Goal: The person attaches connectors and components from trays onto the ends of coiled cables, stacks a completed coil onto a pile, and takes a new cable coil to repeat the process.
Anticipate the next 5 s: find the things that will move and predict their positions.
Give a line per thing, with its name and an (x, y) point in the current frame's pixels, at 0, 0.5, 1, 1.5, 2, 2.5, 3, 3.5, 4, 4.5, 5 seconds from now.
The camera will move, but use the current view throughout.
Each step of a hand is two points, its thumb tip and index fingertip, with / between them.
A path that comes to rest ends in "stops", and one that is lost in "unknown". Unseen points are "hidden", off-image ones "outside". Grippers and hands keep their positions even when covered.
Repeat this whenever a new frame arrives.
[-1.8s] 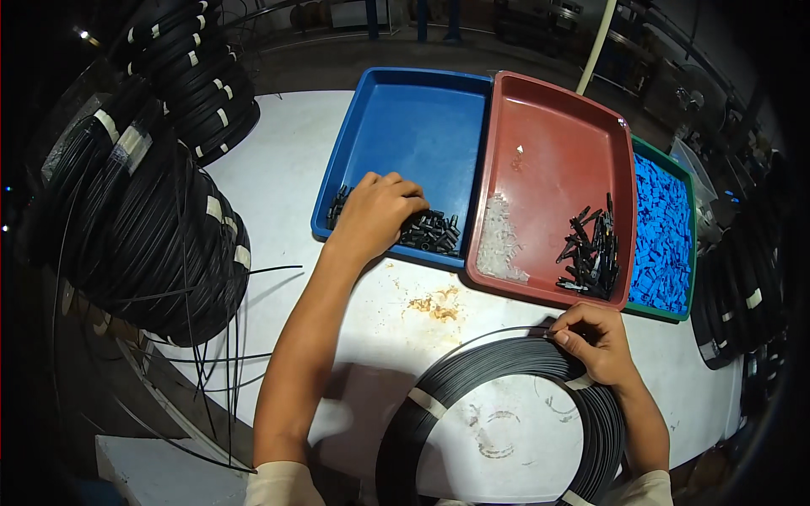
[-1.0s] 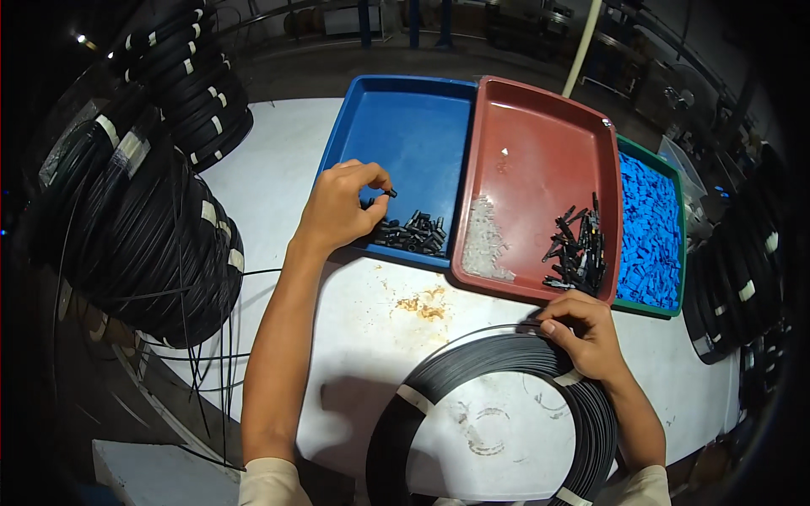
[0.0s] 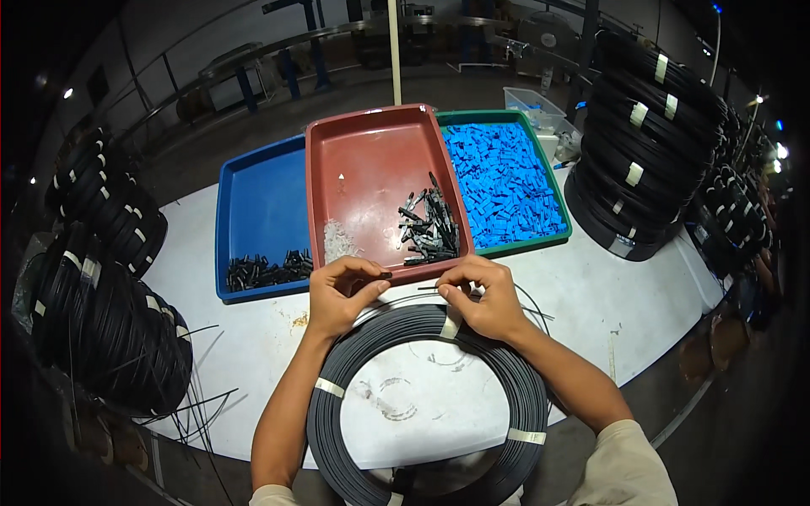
black cable coil with tape bands: (428, 407) (424, 402) (425, 403) (425, 402) (427, 404) (428, 402) (427, 402) (430, 396) (425, 379) (425, 396) (427, 406)
short black connector boot: (385, 276) (402, 296) (406, 298) (425, 301) (420, 316) hidden hidden hidden hidden hidden hidden
long black connector body: hidden hidden hidden hidden hidden hidden hidden hidden (401, 225) (408, 257) (417, 298)
left hand: (386, 287)/(376, 273) (400, 304)/(399, 292) (402, 308)/(400, 295) (416, 320)/(415, 301) (411, 321)/(409, 316) (415, 330)/(412, 327) (406, 314)/(403, 309) (400, 247)/(392, 237) (393, 232)/(393, 219) (405, 274)/(401, 243) (423, 320)/(424, 287)
right hand: (444, 287)/(443, 285) (444, 294)/(441, 288) (443, 299)/(438, 290) (441, 307)/(433, 296) (432, 323)/(422, 307) (433, 329)/(429, 319) (433, 328)/(429, 316) (432, 331)/(433, 324) (435, 332)/(437, 327) (438, 310)/(438, 304) (442, 305)/(438, 298)

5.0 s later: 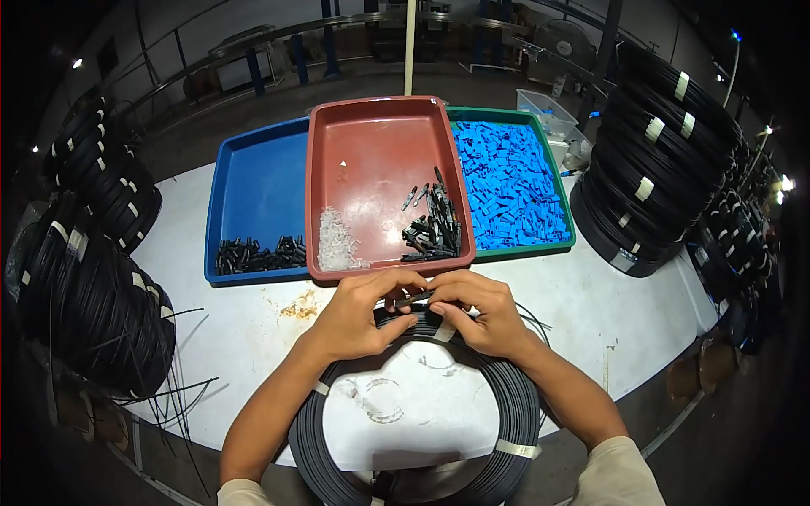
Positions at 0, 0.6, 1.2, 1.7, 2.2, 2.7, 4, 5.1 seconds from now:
left hand: (417, 322)/(421, 287) (413, 311)/(426, 289) (406, 309)/(402, 274) (406, 309)/(402, 277) (403, 308)/(398, 274) (404, 309)/(398, 284) (415, 313)/(413, 294) (414, 316)/(408, 309)

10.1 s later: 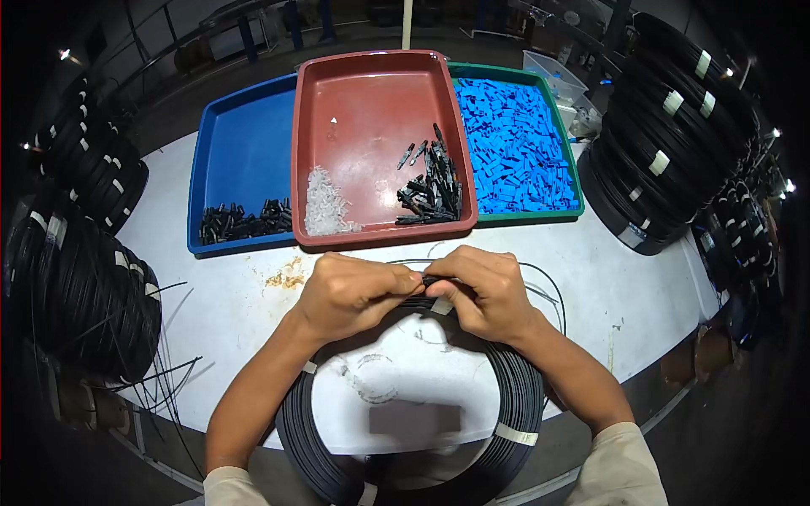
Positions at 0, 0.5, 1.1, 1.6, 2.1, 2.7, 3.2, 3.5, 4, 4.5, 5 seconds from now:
long black connector body: (427, 280) (429, 280) (427, 279) (427, 279) (428, 281) (423, 272) (409, 279) (410, 277) (415, 275) (413, 281) (416, 282)
left hand: (414, 289)/(412, 282) (414, 290)/(417, 285) (412, 291)/(411, 285) (412, 291)/(413, 286) (416, 294)/(414, 292) (404, 276)/(404, 260) (398, 281)/(403, 244) (399, 282)/(400, 230) (308, 172)/(306, 158) (325, 206)/(336, 200) (331, 196)/(346, 188)
right hand: (435, 283)/(434, 275) (432, 286)/(438, 277) (433, 282)/(433, 274) (434, 281)/(436, 273) (431, 291)/(434, 281) (450, 281)/(437, 264) (451, 299)/(418, 276) (446, 297)/(417, 274) (445, 283)/(429, 273) stops

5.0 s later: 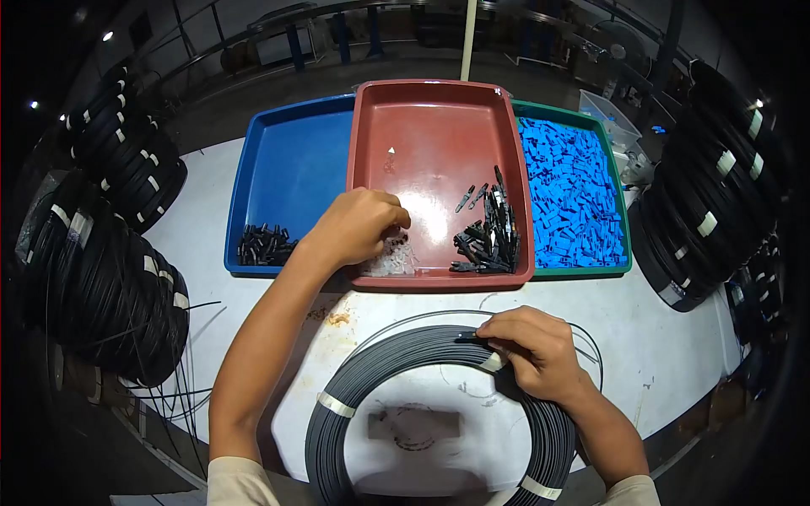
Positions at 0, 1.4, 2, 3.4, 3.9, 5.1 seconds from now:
long black connector body: (468, 336) (467, 337) (485, 310) (478, 317) (479, 329) (472, 344)
small clear plastic clip: hidden hidden (452, 292) (466, 317) (463, 332) hidden
left hand: (383, 232)/(399, 225) (395, 244)/(386, 238) (440, 296)/(441, 288) (464, 323)/(459, 308) (461, 341)/(459, 317) (450, 350)/(452, 341)
right hand: (498, 343)/(484, 330) (499, 342)/(483, 331) (507, 324)/(499, 309) (505, 330)/(496, 317) (498, 327)/(506, 314) (489, 342)/(493, 333)

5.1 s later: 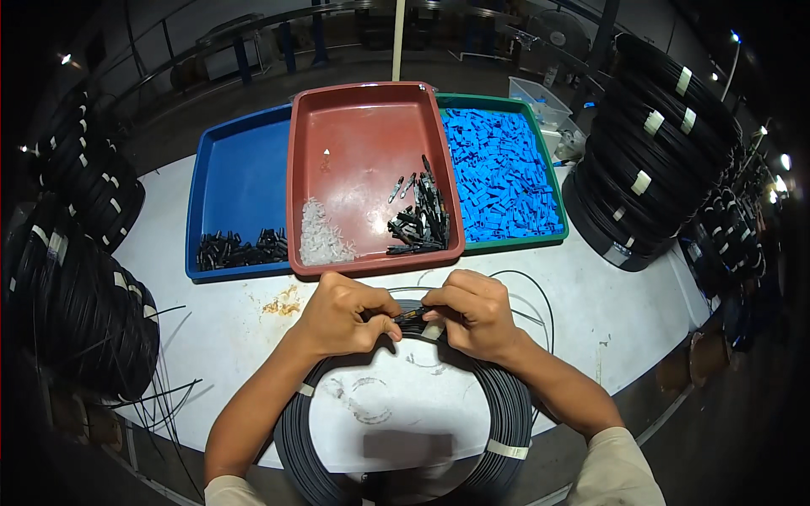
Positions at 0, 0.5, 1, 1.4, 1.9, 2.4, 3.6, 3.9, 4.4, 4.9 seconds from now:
black cable coil with tape bands: (402, 407) (408, 409) (412, 406) (421, 402) (435, 393) (439, 392) (434, 389) (406, 405) (401, 410) (398, 411)
long black connector body: (411, 315) (398, 312) (394, 302) (389, 315) (388, 320) (389, 320) (391, 323) (396, 304) (410, 296) (410, 306)
blue connector housing: hidden hidden hidden hidden hidden hidden hidden (428, 188) (385, 291) (383, 303)
left hand: (392, 323)/(392, 314) (387, 315)/(380, 307) (366, 283)/(365, 270) (441, 228)/(445, 215) (484, 200)/(500, 197) (497, 181)/(510, 179) (514, 166)/(520, 156) (441, 201)/(439, 190) (399, 304)/(397, 288) (397, 310)/(395, 297)
right hand: (428, 313)/(428, 302) (415, 314)/(414, 301) (412, 306)/(404, 294) (408, 321)/(405, 311) (403, 324)/(399, 315) (404, 324)/(402, 314) (409, 328)/(403, 318) (418, 310)/(414, 299) (428, 307)/(422, 295) (428, 317)/(418, 305)

